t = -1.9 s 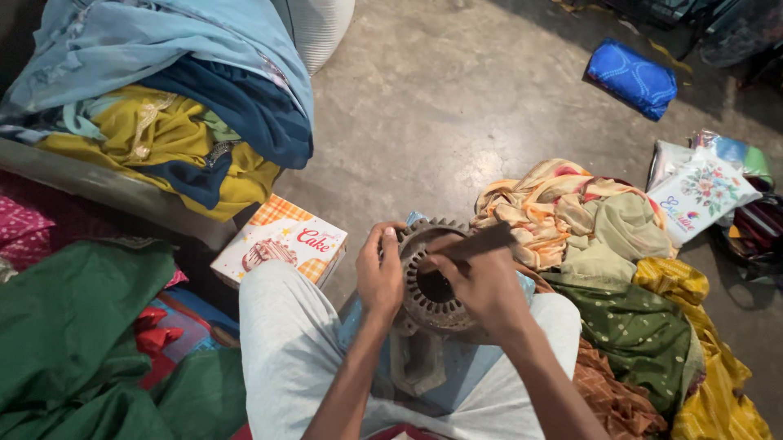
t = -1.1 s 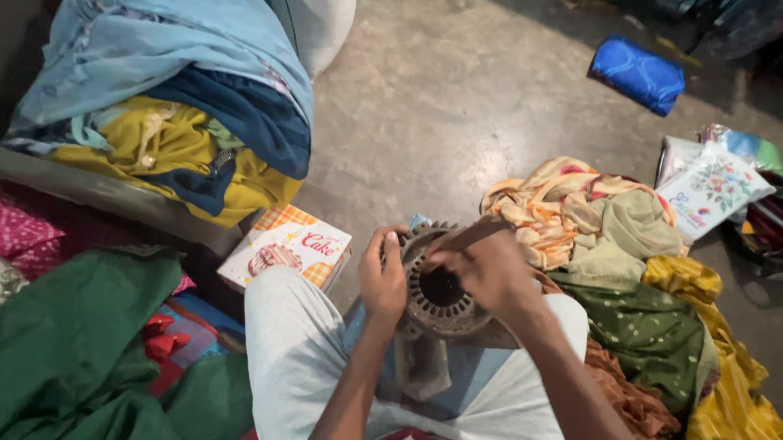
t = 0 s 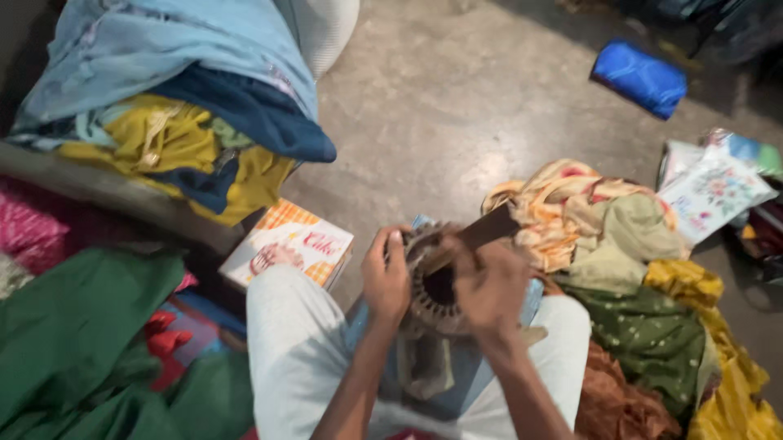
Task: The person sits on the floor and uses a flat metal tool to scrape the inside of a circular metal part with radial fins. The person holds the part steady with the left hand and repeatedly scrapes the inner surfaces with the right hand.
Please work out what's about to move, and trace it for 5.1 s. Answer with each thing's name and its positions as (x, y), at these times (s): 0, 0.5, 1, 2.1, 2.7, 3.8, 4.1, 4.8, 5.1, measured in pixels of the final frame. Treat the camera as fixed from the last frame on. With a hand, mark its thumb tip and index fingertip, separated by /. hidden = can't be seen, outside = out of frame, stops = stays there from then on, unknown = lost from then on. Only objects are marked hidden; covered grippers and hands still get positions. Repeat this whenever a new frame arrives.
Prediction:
flat metal scraper blade: (470, 238) (453, 251) (526, 244) (463, 239) (456, 247) (467, 250) (463, 247) (477, 228) (469, 241)
right hand: (442, 243)/(440, 238) (435, 249)/(436, 243) (491, 246)/(487, 235) (453, 241)/(454, 236) (456, 244)/(467, 247) (454, 243)/(451, 245) (452, 241)/(453, 241) (461, 225)/(458, 237) (444, 258)/(446, 254)

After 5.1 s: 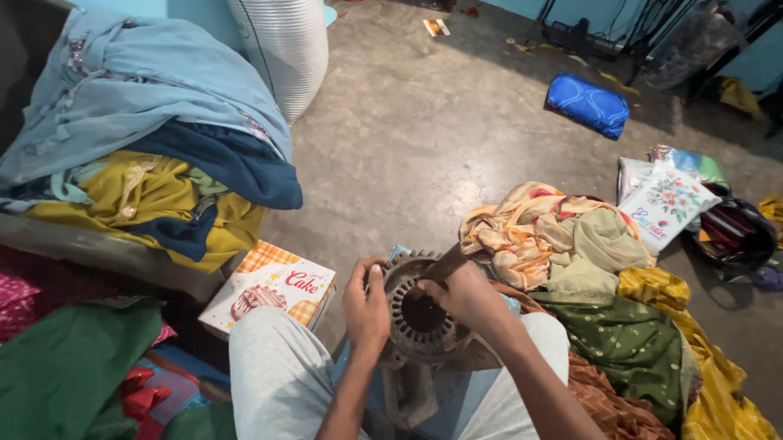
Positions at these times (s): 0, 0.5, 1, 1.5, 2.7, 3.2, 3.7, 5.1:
flat metal scraper blade: (442, 268) (433, 263) (448, 259) (450, 264) (448, 244) (445, 248) (461, 243) (501, 317)
left hand: (374, 267)/(383, 263) (375, 268)/(384, 262) (395, 272)/(389, 259) (395, 275)/(392, 261) (395, 269)/(392, 254) (396, 269)/(392, 254) (396, 269)/(392, 253) (397, 279)/(393, 262)
right hand: (419, 287)/(421, 282) (423, 279)/(428, 283) (430, 270)/(443, 286) (429, 274)/(442, 290) (431, 256)/(434, 254) (428, 266)/(431, 255) (453, 256)/(451, 235) (478, 304)/(472, 296)

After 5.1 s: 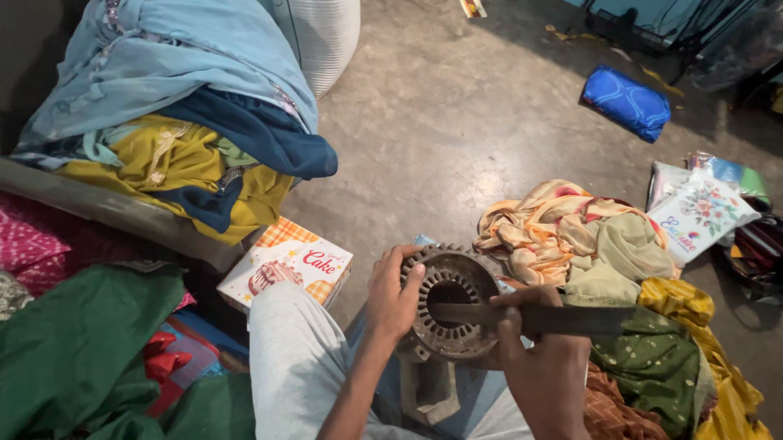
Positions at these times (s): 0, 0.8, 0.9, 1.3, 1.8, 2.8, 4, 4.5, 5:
round finned metal motor housing: (450, 306) (443, 343) (443, 342) (444, 336) (443, 333) (441, 338) (458, 326) (462, 321) (463, 318)
flat metal scraper blade: (529, 318) (499, 316) (502, 320) (495, 314) (480, 296) (519, 338) (493, 303) (495, 293) (486, 287)
left hand: (419, 268)/(416, 250) (403, 317)/(394, 301) (403, 316)/(394, 299) (400, 285)/(394, 273) (410, 276)/(405, 270) (462, 289)/(465, 268) (408, 306)/(410, 283) (416, 302)/(416, 279) (419, 299)/(419, 276)
right hand: (504, 302)/(499, 293) (482, 318)/(478, 305) (485, 320)/(480, 305) (479, 315)/(476, 305) (469, 295)/(473, 289) (496, 323)/(484, 317) (476, 298)/(472, 292) (475, 306)/(471, 291) (464, 295)/(462, 286)

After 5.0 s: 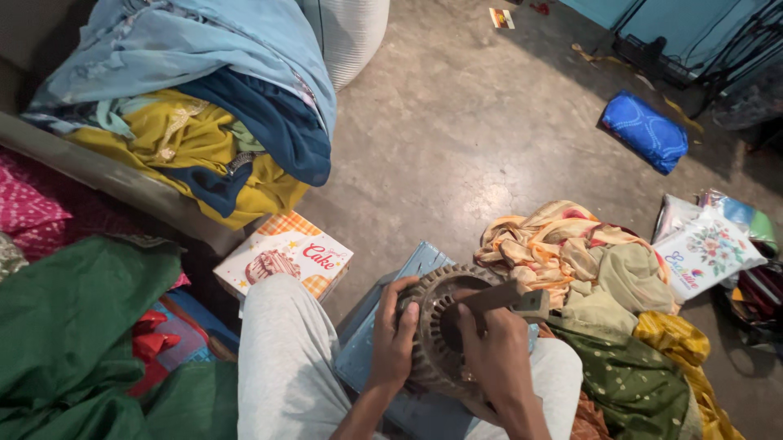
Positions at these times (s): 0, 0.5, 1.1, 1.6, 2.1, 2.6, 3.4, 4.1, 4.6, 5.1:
flat metal scraper blade: (482, 302) (478, 293) (484, 277) (464, 284) (461, 291) (466, 290) (460, 279) (508, 271) (518, 274) (514, 274)
right hand: (459, 307)/(458, 297) (460, 298)/(461, 290) (471, 287)/(469, 282) (471, 288)/(474, 283) (472, 291)/(477, 292) (479, 295)/(485, 300) (473, 282)/(472, 291) (488, 287)/(487, 280) (490, 291)/(489, 299) (487, 287)/(485, 279)

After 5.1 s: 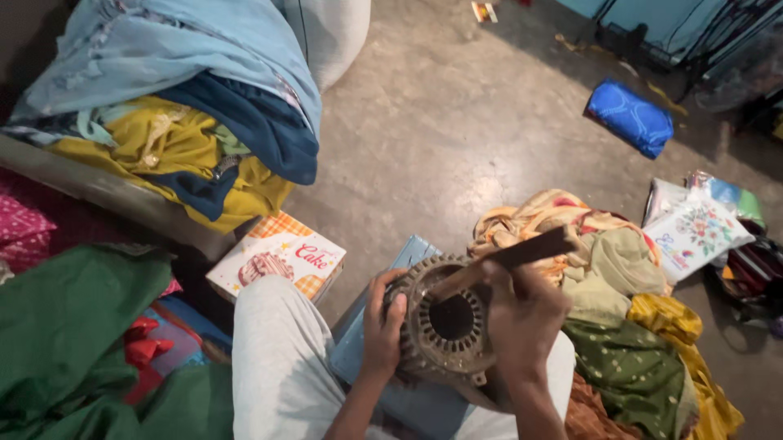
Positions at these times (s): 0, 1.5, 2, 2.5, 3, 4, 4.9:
round finned metal motor housing: (445, 321) (443, 322) (445, 321) (443, 319) (442, 321) (437, 321) (430, 315)
flat metal scraper blade: (499, 262) (460, 265) (473, 245) (452, 260) (472, 261) (465, 255) (504, 268)
left hand: (402, 297)/(403, 275) (396, 274)/(403, 269) (395, 268)/(402, 264) (403, 264)/(403, 261) (399, 268)/(402, 264) (396, 265)/(397, 262) (375, 257)/(390, 258)
right hand: (474, 276)/(471, 268) (448, 246)/(446, 268) (449, 224)/(453, 262) (445, 241)/(442, 266) (448, 236)/(448, 267) (444, 236)/(448, 264) (499, 236)/(483, 280)

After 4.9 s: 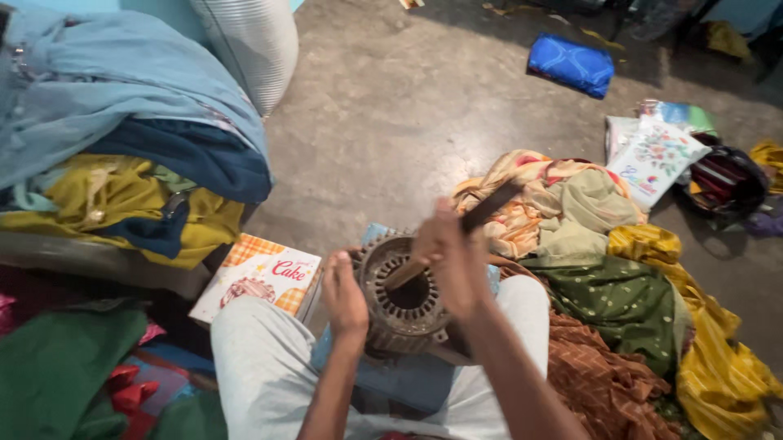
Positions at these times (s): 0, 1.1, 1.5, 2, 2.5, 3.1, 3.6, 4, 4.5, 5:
flat metal scraper blade: (453, 232) (442, 218) (416, 232) (441, 248) (438, 279) (424, 251) (431, 231) (428, 233) (416, 247) (421, 238)
left hand: (341, 254)/(358, 252) (351, 264)/(362, 258) (351, 265)/(364, 262) (350, 267)/(364, 264) (356, 274)/(366, 270) (352, 264)/(362, 258) stops
right hand: (439, 203)/(439, 248) (435, 194)/(434, 228) (408, 204)/(430, 193) (438, 225)/(432, 248) (417, 277)/(419, 271) (413, 263)/(410, 251) (418, 247)/(412, 241) (419, 247)/(411, 241) (415, 252)/(404, 249) (418, 246)/(409, 240)

